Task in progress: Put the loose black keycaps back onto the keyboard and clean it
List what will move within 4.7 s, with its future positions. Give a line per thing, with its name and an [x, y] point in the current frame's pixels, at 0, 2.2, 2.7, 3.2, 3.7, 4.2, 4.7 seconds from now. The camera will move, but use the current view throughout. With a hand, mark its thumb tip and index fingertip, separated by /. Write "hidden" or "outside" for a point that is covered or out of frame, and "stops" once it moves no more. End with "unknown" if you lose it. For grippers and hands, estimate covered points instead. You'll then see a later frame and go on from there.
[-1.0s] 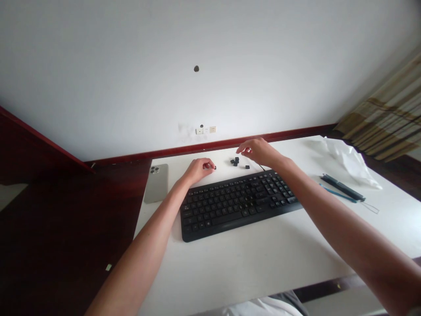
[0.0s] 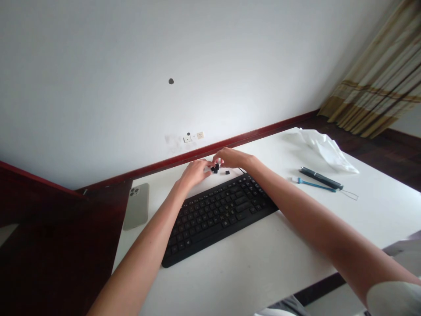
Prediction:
right hand: [223, 164]/[215, 168] [234, 163]/[232, 162] [231, 164]/[228, 163] [224, 166]/[213, 165] [222, 170]/[213, 168] [223, 171]/[214, 167] [220, 174]/[214, 171]

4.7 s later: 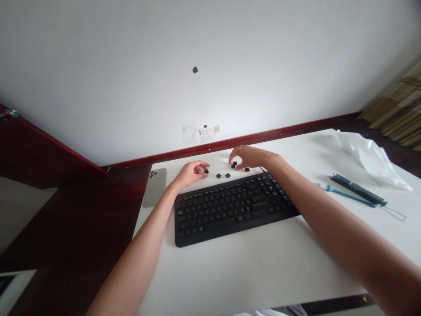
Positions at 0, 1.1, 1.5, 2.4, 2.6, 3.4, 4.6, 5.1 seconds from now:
black keycap: [234, 166] [221, 168] [233, 173] [233, 175] [232, 176] [252, 180] [244, 189] [244, 187]
right hand: [237, 169]/[231, 165] [224, 169]/[213, 169] [236, 175]/[229, 175] [237, 176]/[229, 176] [237, 177]/[227, 176] [255, 180]/[252, 180] [247, 188]/[242, 189] [248, 188]/[243, 191]

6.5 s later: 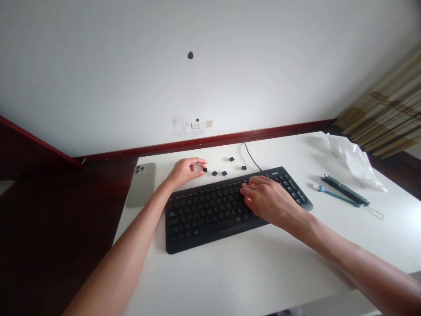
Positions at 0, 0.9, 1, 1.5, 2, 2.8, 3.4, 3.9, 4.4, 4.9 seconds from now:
black keycap: [232, 159] [232, 159] [232, 159] [232, 159] [232, 159] [232, 159] [232, 159] [232, 159] [233, 156] [249, 184]
black keycap: [243, 168] [243, 168] [243, 168] [243, 168] [244, 167] [233, 169] stops
right hand: [246, 192]/[247, 199] [256, 167]/[248, 166] [255, 168]/[248, 166] [254, 167]/[247, 163] [250, 167]/[246, 166] [232, 169]/[232, 169] [225, 173]/[217, 169] [237, 158]/[229, 155] [234, 160]/[230, 158] [250, 188]/[246, 184]

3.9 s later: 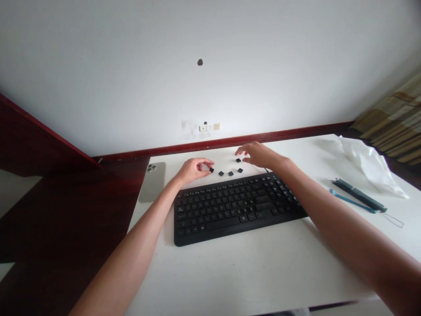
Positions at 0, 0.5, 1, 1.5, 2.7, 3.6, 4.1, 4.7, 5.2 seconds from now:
black keycap: [211, 169] [211, 169] [211, 169] [209, 169] [219, 182] [221, 201] [225, 200] [230, 205] [231, 205]
black keycap: [238, 160] [239, 157] [255, 184] [249, 193] [246, 187] [245, 198] [244, 200] stops
left hand: [212, 173]/[214, 165] [214, 174]/[213, 167] [212, 173]/[209, 170] [212, 173]/[212, 168] [226, 188]/[220, 179] [227, 209]/[222, 200] [231, 207]/[229, 197] [235, 215]/[233, 202] [235, 210]/[237, 203]
right hand: [243, 159]/[235, 156] [240, 161]/[237, 159] [255, 188]/[252, 184] [251, 197]/[245, 191] [249, 191]/[245, 186] [251, 201]/[240, 195] [252, 206]/[244, 202] [244, 207]/[237, 200] [247, 204]/[239, 199]

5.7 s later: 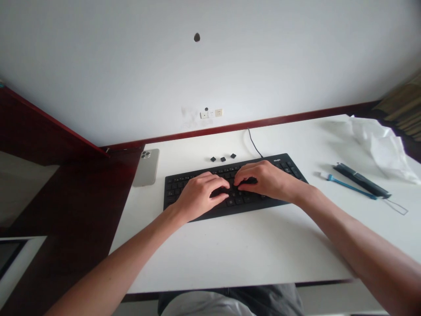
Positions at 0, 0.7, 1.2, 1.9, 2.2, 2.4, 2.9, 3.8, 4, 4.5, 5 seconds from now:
left hand: [226, 193]/[229, 188] [221, 190]/[219, 189] [221, 189]/[221, 187] [221, 187]/[224, 184] [222, 188]/[224, 184] [221, 188]/[223, 185] [220, 188]/[224, 181] [191, 160]/[193, 160] [186, 156]/[187, 156] [186, 156]/[188, 160] [186, 158]/[189, 160]
right hand: [241, 186]/[236, 189] [247, 185]/[240, 185] [246, 185]/[239, 187] [246, 185]/[241, 190] [247, 186]/[241, 189] [247, 186]/[240, 188] [248, 177]/[241, 178] [238, 182]/[228, 169] [236, 182]/[224, 170] [242, 156]/[233, 148] [226, 159]/[217, 156]

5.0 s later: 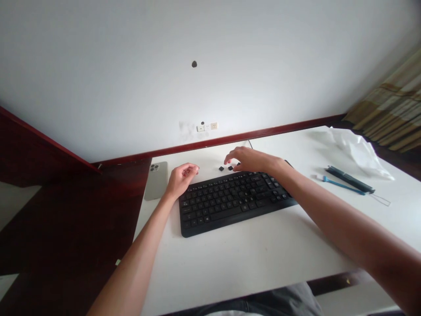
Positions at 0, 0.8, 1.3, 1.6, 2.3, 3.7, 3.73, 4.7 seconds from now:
black keycap: [230, 168] [233, 174] [243, 178] [240, 177] [237, 176] [241, 179] stops
right hand: [234, 168]/[225, 166] [233, 176]/[234, 175] [245, 179]/[247, 178] [244, 179]/[245, 177] [240, 179]/[238, 176] [254, 189]/[245, 173] [253, 190]/[245, 173] [251, 190]/[247, 180]

